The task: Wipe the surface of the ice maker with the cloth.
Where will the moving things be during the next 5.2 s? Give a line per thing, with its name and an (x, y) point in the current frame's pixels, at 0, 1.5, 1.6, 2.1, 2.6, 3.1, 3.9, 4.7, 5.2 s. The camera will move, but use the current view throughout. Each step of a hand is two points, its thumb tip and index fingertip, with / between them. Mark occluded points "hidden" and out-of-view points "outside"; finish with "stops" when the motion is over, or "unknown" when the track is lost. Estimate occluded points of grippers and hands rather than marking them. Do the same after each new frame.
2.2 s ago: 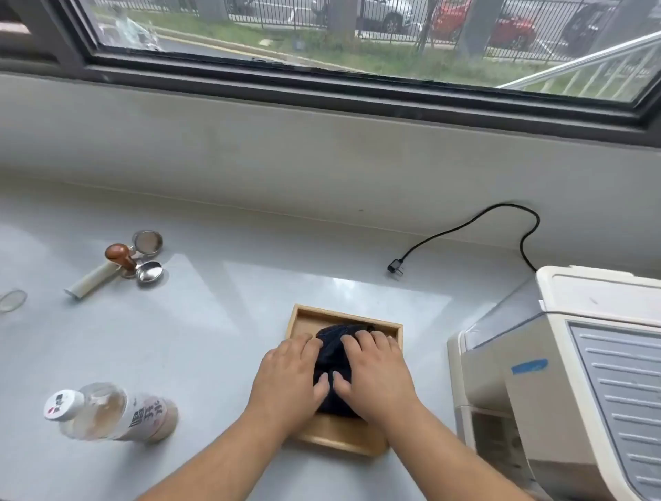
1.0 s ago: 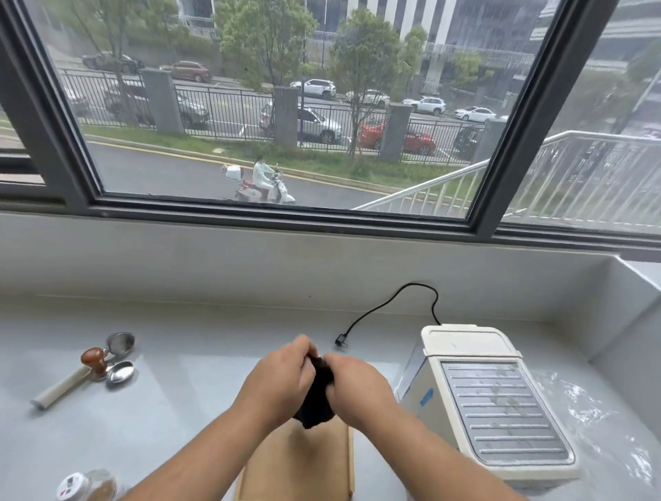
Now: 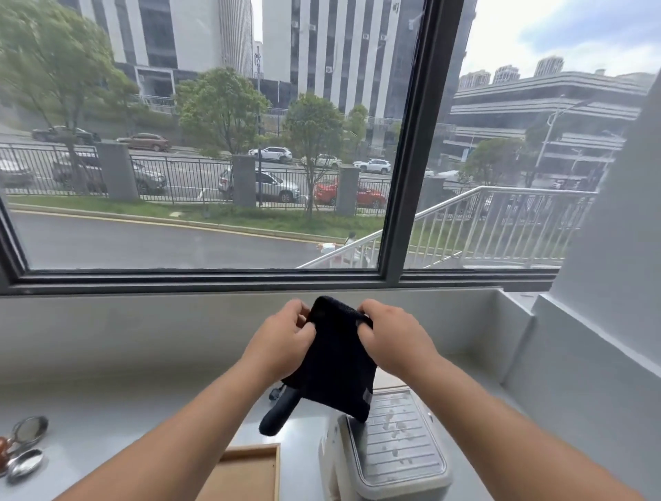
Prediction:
dark navy cloth: (333, 359) (363, 396) (368, 413) (393, 411) (376, 433) (383, 395) (327, 405) outside outside
left hand: (309, 323)/(312, 325) (358, 379)/(350, 371) (364, 381)/(363, 381) (362, 377)/(359, 381) (361, 379)/(359, 376) (368, 394)/(359, 380) (322, 401)/(323, 402) outside outside
right hand: (364, 321)/(361, 326) (363, 414)/(357, 404) (372, 430)/(365, 418) (402, 414)/(396, 407) (376, 434)/(373, 428) (389, 386)/(384, 379) (369, 407)/(362, 383) (438, 418)/(429, 407) outside

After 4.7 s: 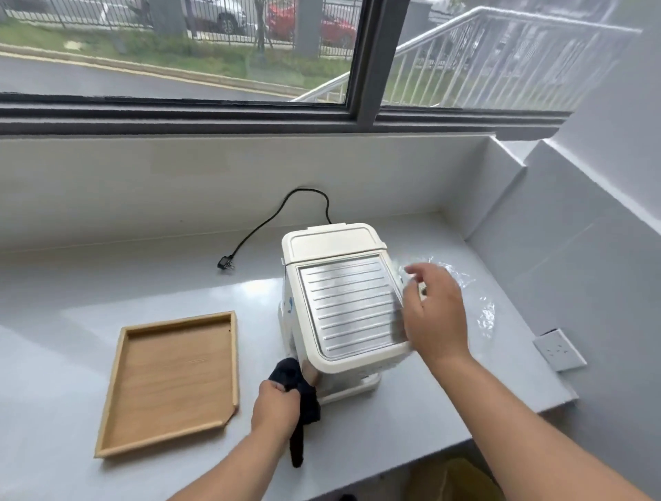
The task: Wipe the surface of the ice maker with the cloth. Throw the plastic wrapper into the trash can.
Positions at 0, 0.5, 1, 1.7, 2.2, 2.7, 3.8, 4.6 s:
dark navy cloth: (299, 394) (382, 384) (395, 382) (376, 227) (333, 281) (341, 303) (357, 287) (357, 287)
left hand: (289, 400)/(286, 397) (380, 398)/(386, 400) (481, 318)/(473, 307) (367, 265)/(342, 245) (318, 278)/(333, 267) (327, 265)/(327, 250) (467, 251)/(440, 203) (507, 276)/(486, 238)
right hand: (416, 284)/(405, 272) (374, 410)/(384, 395) (393, 343)/(388, 346) (389, 219)/(382, 222) (347, 285)/(352, 285) (362, 272)/(347, 250) (479, 253)/(499, 213) (526, 282)/(538, 250)

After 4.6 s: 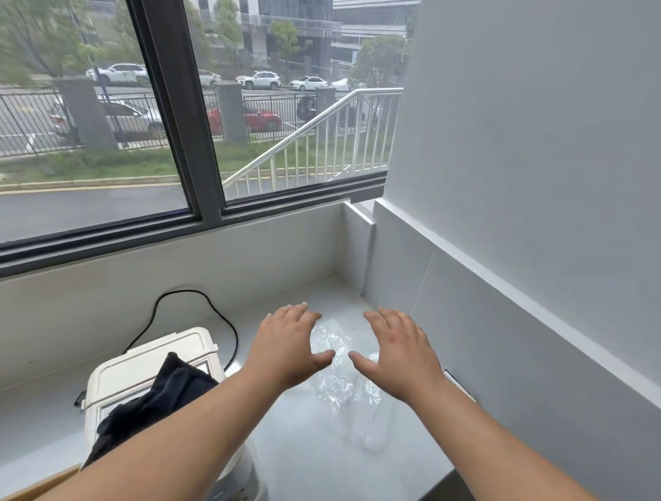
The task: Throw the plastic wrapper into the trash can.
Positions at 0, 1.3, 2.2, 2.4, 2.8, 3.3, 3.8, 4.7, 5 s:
clear plastic wrapper: (346, 380) (346, 380) (351, 348) (359, 341) (353, 328) (336, 321) (280, 304) (439, 401) (548, 423)
left hand: (334, 349)/(318, 311) (340, 381)/(322, 326) (336, 347)/(344, 338) (350, 336)/(356, 330) (360, 355)/(347, 321) (333, 366)/(312, 272) (257, 328)/(251, 283) outside/(467, 371) outside/(572, 391)
right hand: (352, 351)/(368, 311) (346, 404)/(353, 346) (366, 344)/(370, 341) (369, 326)/(358, 332) (353, 331)/(354, 323) (312, 330)/(298, 311) (218, 325)/(265, 282) (423, 423)/(430, 375) (544, 453)/(581, 403)

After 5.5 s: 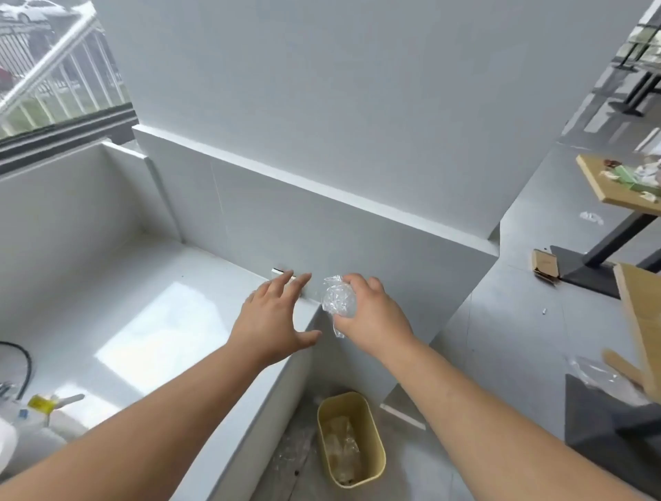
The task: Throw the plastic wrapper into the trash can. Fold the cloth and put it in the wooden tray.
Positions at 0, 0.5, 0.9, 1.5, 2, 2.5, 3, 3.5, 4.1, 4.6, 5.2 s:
clear plastic wrapper: (339, 300) (340, 336) (342, 363) (340, 393) (338, 416) (342, 419) stops
left hand: (322, 331)/(306, 269) (320, 360)/(304, 311) (312, 377)/(303, 332) (307, 386)/(298, 359) (311, 384)/(295, 364) (311, 388)/(293, 366) (313, 388)/(292, 368) (312, 389)/(292, 370) (312, 388)/(294, 366) (321, 368)/(304, 335) (275, 302)/(246, 256)
right hand: (338, 314)/(344, 277) (343, 349)/(347, 318) (348, 375)/(349, 347) (347, 403)/(346, 378) (338, 424)/(345, 401) (339, 429)/(348, 403) (338, 434)/(352, 398) (338, 435)/(349, 408) (343, 404)/(353, 385) (343, 367)/(353, 340) (292, 283)/(301, 246)

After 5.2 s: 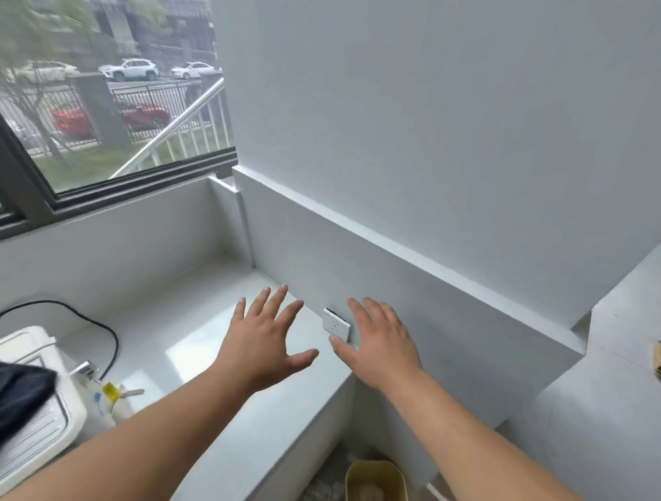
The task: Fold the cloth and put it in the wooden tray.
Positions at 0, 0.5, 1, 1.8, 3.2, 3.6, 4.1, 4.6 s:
dark navy cloth: (19, 398) (19, 398) (19, 398) (19, 398) outside outside outside outside
left hand: (316, 349)/(299, 297) (208, 300)/(186, 235) (0, 318)/outside outside outside outside outside outside
right hand: (335, 334)/(352, 297) (225, 281)/(254, 227) (3, 289)/(56, 206) outside outside outside outside outside

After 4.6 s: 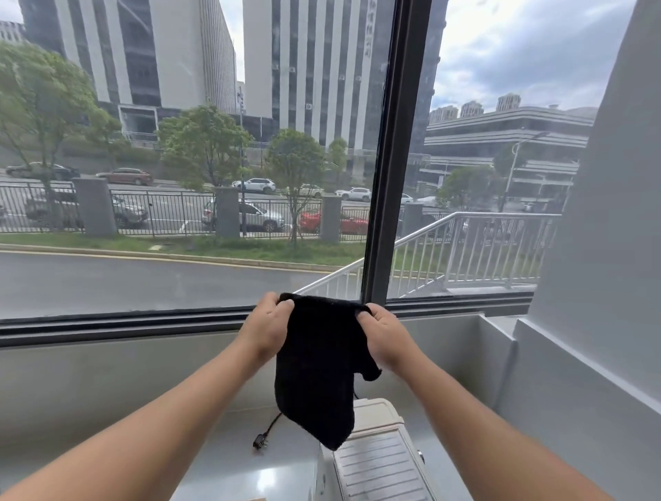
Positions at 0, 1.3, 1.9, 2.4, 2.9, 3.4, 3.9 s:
dark navy cloth: (320, 364) (381, 342) (385, 359) (370, 366) (345, 352) (335, 340) (320, 344)
left hand: (287, 298)/(288, 312) (340, 305)/(347, 310) (327, 314)/(327, 317) (313, 310)/(310, 309) (276, 323)/(275, 324) (267, 322)/(263, 318) (260, 315)/(253, 319)
right hand: (358, 314)/(355, 329) (421, 290)/(366, 327) (402, 336)/(388, 327) (380, 335)/(371, 362) (374, 327)/(366, 315) (377, 314)/(374, 313) (372, 313)/(374, 319)

